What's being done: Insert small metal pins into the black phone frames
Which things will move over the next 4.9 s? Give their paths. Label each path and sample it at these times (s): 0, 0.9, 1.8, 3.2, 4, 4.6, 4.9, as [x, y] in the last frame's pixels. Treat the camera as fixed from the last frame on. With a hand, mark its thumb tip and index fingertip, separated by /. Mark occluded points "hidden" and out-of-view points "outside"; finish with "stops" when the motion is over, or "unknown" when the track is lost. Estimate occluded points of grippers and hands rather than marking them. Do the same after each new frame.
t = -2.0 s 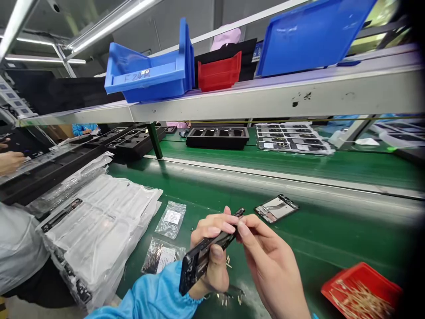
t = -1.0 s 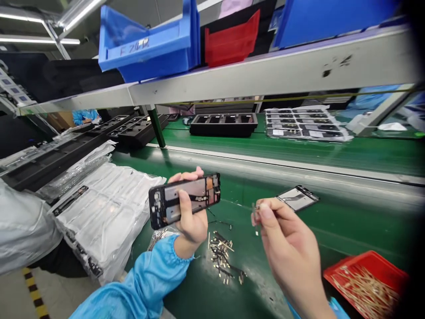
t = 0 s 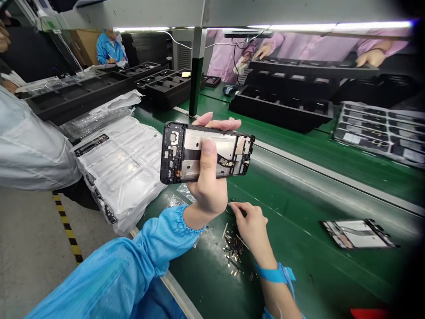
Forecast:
black phone frame: [207, 154] [213, 265] [223, 301] stops
thin black flex cable: [229, 205] [245, 219] stops
small flex cable with metal contacts: hidden hidden [247, 246] hidden [258, 293] [261, 300] [243, 302]
left hand: [207, 139]/[210, 113] [213, 237]/[208, 238] [256, 242]/[240, 247] [256, 233]/[259, 239] [246, 293]/[253, 307] [270, 318]/[273, 303] [243, 304]/[251, 277]
right hand: [231, 203]/[229, 206] [253, 258]/[250, 262] [250, 249]/[245, 250] outside [266, 305]/[260, 298] outside/[271, 306] [252, 310]/[248, 312]

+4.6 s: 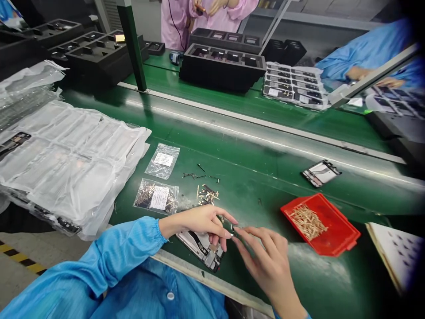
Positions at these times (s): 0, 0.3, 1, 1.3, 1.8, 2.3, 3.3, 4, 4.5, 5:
black phone frame: [199, 245] [199, 245] [198, 242] [197, 239] [197, 239] [197, 239] [204, 244] [215, 241] [224, 238] [241, 261]
black phone frame: [321, 173] [321, 173] [321, 173] [321, 173] [321, 173] [321, 173] [321, 173] outside [274, 265] [261, 252]
small flex cable with metal contacts: [232, 230] [220, 239] [215, 240] [215, 238] [215, 239] [214, 239] hidden hidden hidden hidden
left hand: [238, 240]/[240, 229] [220, 240]/[222, 218] [194, 254]/[207, 224] [194, 255]/[208, 222] [194, 254]/[206, 224] [194, 255]/[206, 224] [187, 249]/[205, 229] unknown
right hand: [245, 238]/[238, 231] [227, 241]/[225, 244] [218, 241]/[217, 245] [218, 240]/[218, 246] [217, 240]/[217, 245] [216, 240]/[216, 245] [354, 197]/[354, 203] [368, 173]/[381, 171] [274, 273]/[278, 255] [248, 248]/[242, 241]

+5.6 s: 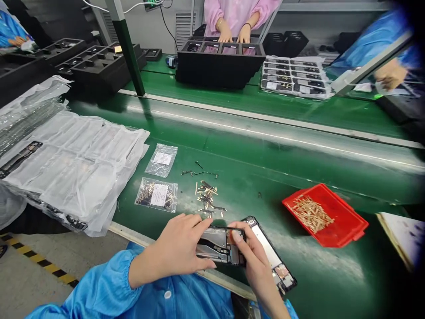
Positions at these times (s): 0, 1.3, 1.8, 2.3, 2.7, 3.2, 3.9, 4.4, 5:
black phone frame: [216, 245] [200, 227] [201, 231] [202, 235] [201, 235] [199, 243] stops
left hand: [214, 272]/[212, 221] [194, 221]/[192, 227] [188, 235]/[191, 233] [198, 235]/[199, 231] [197, 232]/[198, 228] [194, 229]/[195, 225] [193, 229]/[194, 225] [194, 225]/[195, 222] [197, 230]/[196, 225]

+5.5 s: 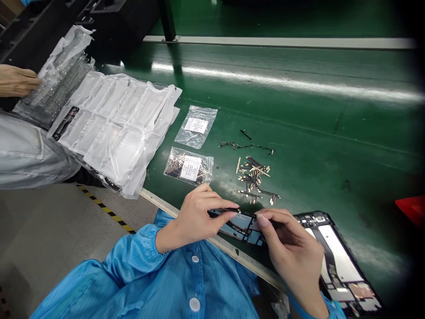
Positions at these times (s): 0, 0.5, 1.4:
right hand: [259, 219]/[259, 220] [254, 221]/[254, 222] [249, 229]/[242, 226]

